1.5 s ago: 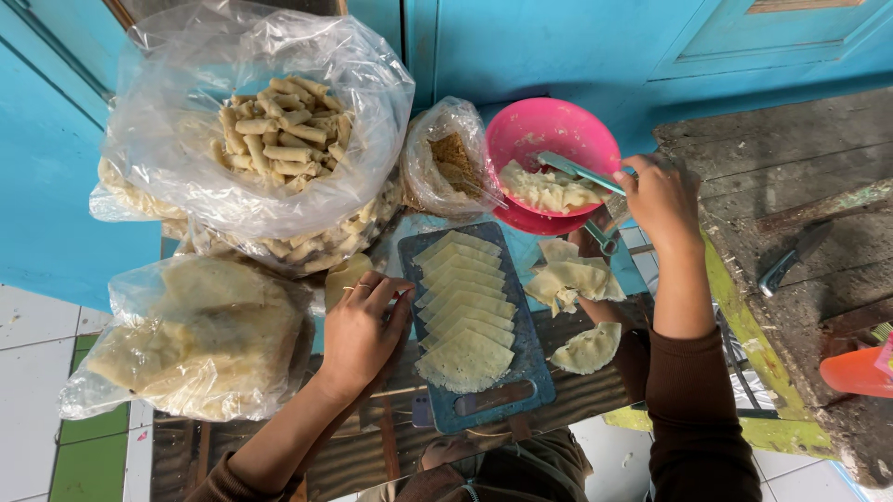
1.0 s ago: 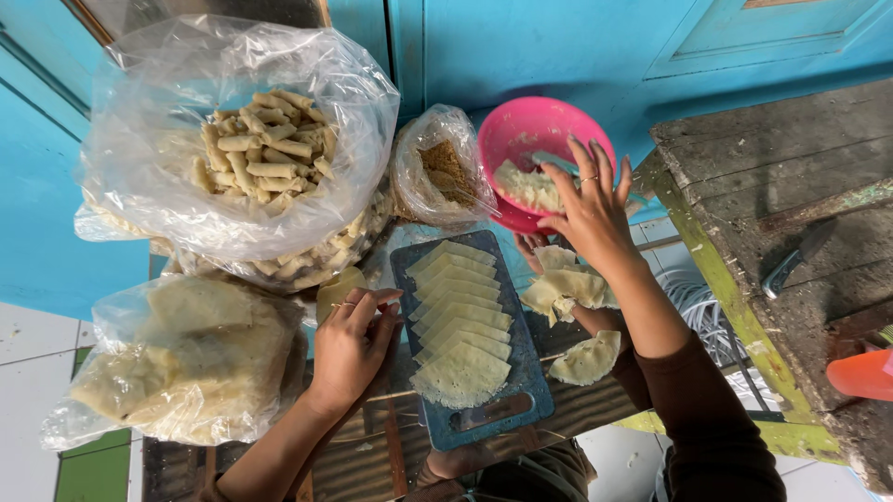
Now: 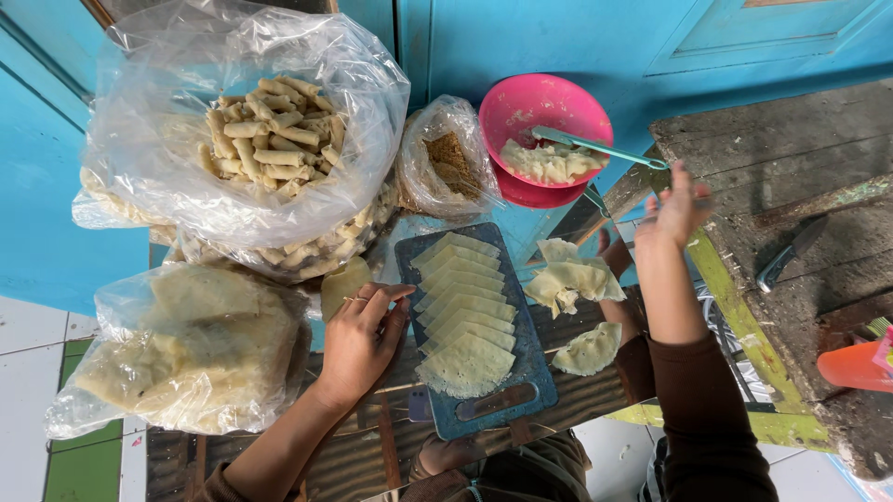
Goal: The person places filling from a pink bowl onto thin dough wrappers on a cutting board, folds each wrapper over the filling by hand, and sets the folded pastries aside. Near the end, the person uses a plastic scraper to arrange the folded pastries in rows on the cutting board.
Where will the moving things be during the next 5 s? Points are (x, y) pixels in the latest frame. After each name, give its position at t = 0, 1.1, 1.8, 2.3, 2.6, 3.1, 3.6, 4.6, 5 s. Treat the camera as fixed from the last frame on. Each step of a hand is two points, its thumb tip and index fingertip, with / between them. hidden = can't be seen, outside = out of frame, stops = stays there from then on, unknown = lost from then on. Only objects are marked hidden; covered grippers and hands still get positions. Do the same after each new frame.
mint green plastic spatula: (593, 146) (600, 164) (602, 164) (612, 161) (613, 157) (609, 155) (618, 155) (611, 155) (609, 159)
left hand: (403, 305)/(406, 290) (411, 329)/(421, 312) (409, 329)/(420, 311) (430, 301)/(435, 284) (501, 170)/(520, 190) (479, 133)/(523, 146) (476, 136)/(518, 148) (484, 140)/(517, 162) (475, 141)/(519, 158)
right hand: (681, 149)/(701, 169) (622, 174)/(643, 155) (622, 166)/(651, 167) (641, 166)/(668, 143) (641, 155)/(659, 126) (630, 143)/(638, 126) (662, 127)/(660, 127) (629, 148)/(636, 139) (635, 141)/(637, 135)

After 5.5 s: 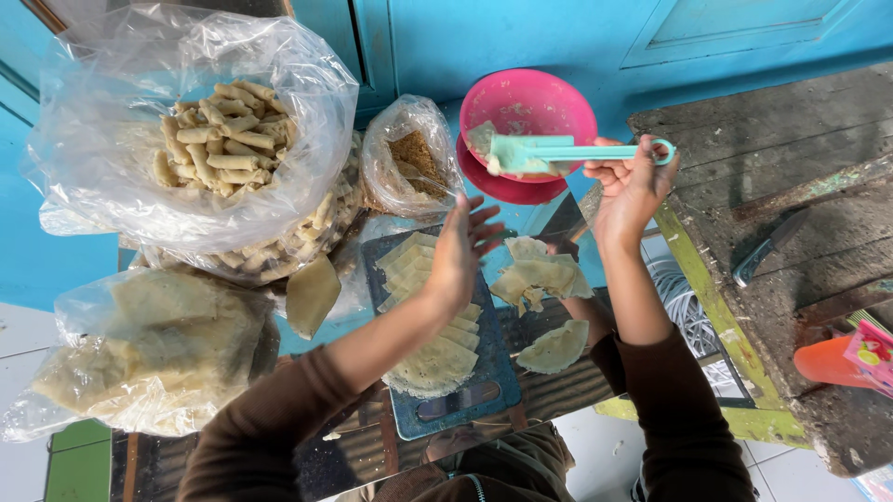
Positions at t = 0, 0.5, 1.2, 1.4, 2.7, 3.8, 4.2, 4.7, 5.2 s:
mint green plastic spatula: (578, 153) (486, 270) (487, 284) (493, 277) (491, 269) (492, 237) (490, 235) (493, 225) (491, 225)
left hand: (460, 185)/(487, 186) (441, 362)/(412, 261) (451, 364)/(426, 272) (452, 367)/(424, 271) (449, 358)/(409, 263) (445, 345)/(404, 263) (424, 316)/(407, 264) stops
right hand: (657, 123)/(650, 128) (536, 220)/(532, 205) (509, 224)/(510, 215) (516, 219)/(518, 210) (513, 233)/(535, 219) (521, 199)/(542, 191) (515, 194)/(537, 193) (522, 190)/(545, 189) (525, 192)/(545, 188)

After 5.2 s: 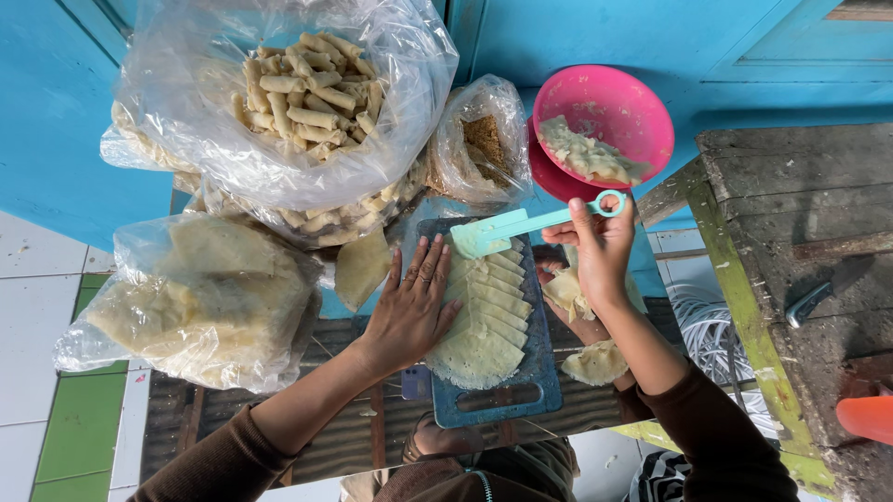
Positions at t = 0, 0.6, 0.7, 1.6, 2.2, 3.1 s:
mint green plastic spatula: (536, 223) (563, 208) (578, 215) (547, 209) (582, 255) (567, 259)
left hand: (457, 303)/(443, 248) (458, 304)/(443, 249) (460, 304)/(444, 248) (462, 305)/(446, 249) (475, 333)/(443, 247) (480, 360)/(441, 248)
right hand: (578, 196)/(599, 195) (604, 197)/(628, 201) (620, 208)/(648, 203) (583, 187)/(606, 195) (629, 220)/(653, 215) (599, 229)/(627, 226)

